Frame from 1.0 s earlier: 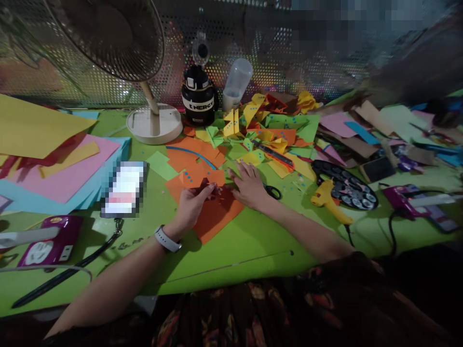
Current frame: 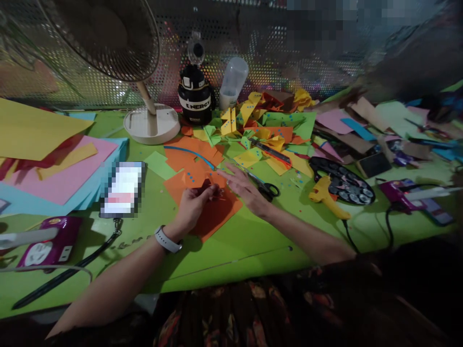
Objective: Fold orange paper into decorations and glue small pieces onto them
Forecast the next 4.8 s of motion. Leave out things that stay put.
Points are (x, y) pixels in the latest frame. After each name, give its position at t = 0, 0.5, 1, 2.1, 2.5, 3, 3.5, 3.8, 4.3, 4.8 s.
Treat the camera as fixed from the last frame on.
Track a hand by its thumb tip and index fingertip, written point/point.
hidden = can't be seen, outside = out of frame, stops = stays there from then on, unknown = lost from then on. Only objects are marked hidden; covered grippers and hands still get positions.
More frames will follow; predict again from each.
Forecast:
right hand: (228, 183)/(216, 171) (223, 192)/(212, 176) (227, 188)/(221, 178) (226, 185)/(224, 184) (228, 186)/(222, 185) (226, 194)/(219, 190) stops

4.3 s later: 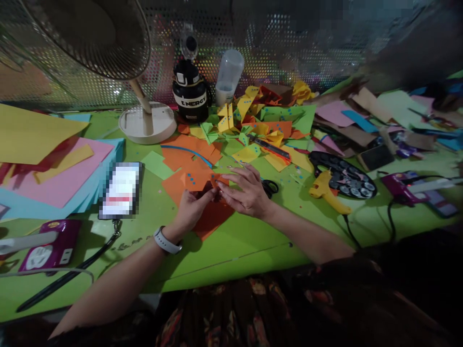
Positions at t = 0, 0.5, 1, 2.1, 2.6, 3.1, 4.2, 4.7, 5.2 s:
folded orange paper with blue dots: (205, 180) (205, 181) (205, 181) (204, 180) (203, 181) (205, 180) (211, 178) (214, 174) (212, 178)
right hand: (224, 195)/(215, 190) (224, 194)/(217, 188) (224, 195)/(215, 187) (222, 196)/(213, 186) (221, 196)/(212, 186) (229, 187)/(221, 177) (231, 180)/(228, 163) (234, 176)/(231, 160) (236, 171)/(230, 162)

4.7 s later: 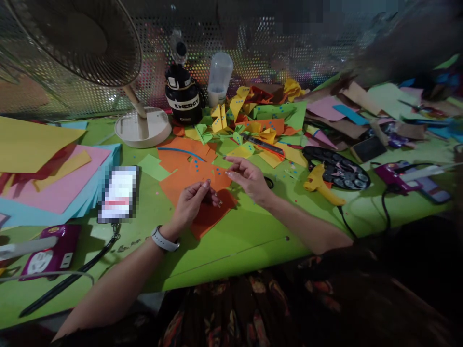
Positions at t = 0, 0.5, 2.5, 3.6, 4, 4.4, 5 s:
yellow hot glue gun: (318, 181) (318, 181) (237, 183) stops
folded orange paper with blue dots: (208, 173) (206, 177) (194, 175) stops
left hand: (212, 184)/(215, 192) (219, 190)/(219, 190) (209, 181)/(212, 183) stops
right hand: (228, 174)/(225, 159) (229, 170)/(223, 161) (227, 193)/(226, 189) (227, 195)/(227, 192) (226, 195)/(229, 192) (228, 195)/(231, 194) (227, 196)/(237, 197)

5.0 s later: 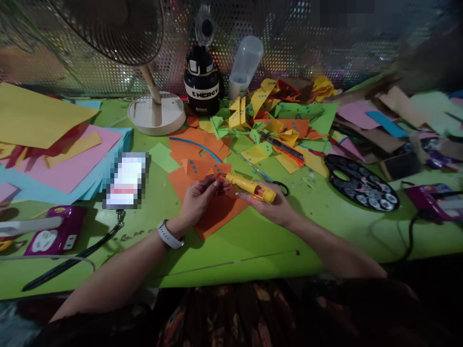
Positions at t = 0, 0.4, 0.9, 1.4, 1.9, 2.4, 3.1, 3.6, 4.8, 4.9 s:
yellow hot glue gun: (250, 187) (250, 187) (251, 187) (251, 188) (251, 188) (325, 175) (332, 184) (334, 189) stops
folded orange paper with blue dots: (205, 172) (206, 171) (206, 171) (206, 172) (207, 171) (200, 168) (197, 167) (199, 167) (206, 170) (207, 170)
left hand: (221, 182)/(224, 181) (221, 182)/(224, 181) (221, 182)/(224, 182) (221, 182)/(224, 182) (221, 182)/(224, 183) (215, 177)/(217, 175) (212, 174)/(212, 174) (212, 175)/(213, 175) (219, 180)/(220, 180) (219, 180)/(221, 181)
right hand: (239, 198)/(248, 200) (239, 197)/(252, 201) (238, 197)/(254, 202) (239, 197)/(254, 202) (239, 198)/(256, 202) (308, 183)/(325, 166) (324, 189)/(334, 178) (276, 192)/(277, 172) (262, 175)/(241, 164) (249, 180)/(232, 166)

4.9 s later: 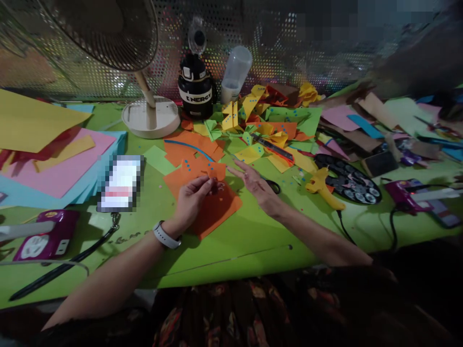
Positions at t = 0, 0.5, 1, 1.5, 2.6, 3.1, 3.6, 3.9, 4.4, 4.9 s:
right hand: (242, 179)/(226, 167) (222, 192)/(213, 171) (219, 195)/(214, 172) (220, 199)/(210, 180) (224, 197)/(212, 181) (224, 197)/(214, 180) (229, 191)/(219, 178) (228, 190)/(219, 179) (228, 190)/(218, 179) (230, 186)/(226, 169)

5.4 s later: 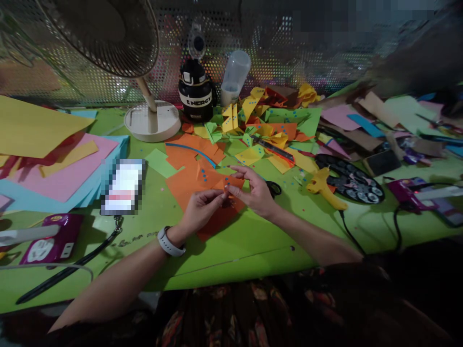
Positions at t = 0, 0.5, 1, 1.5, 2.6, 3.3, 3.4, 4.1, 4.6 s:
folded orange paper with blue dots: (216, 180) (216, 181) (222, 182) (220, 181) (227, 195) (232, 199) (232, 199) (228, 207) (229, 205)
left hand: (229, 195)/(232, 196) (228, 194)/(231, 197) (229, 195)/(231, 199) (206, 179)/(209, 185) (221, 190)/(217, 168) (222, 189)/(222, 176) (221, 188)/(220, 175) (222, 191)/(216, 168) (223, 192)/(220, 172)
right hand: (228, 188)/(229, 168) (232, 181)/(232, 163) (236, 175)/(235, 181) (230, 182)/(235, 189) (225, 186)/(232, 189) (227, 185)/(231, 191) (230, 183)/(229, 185) (230, 197)/(224, 197) (246, 177)/(244, 180)

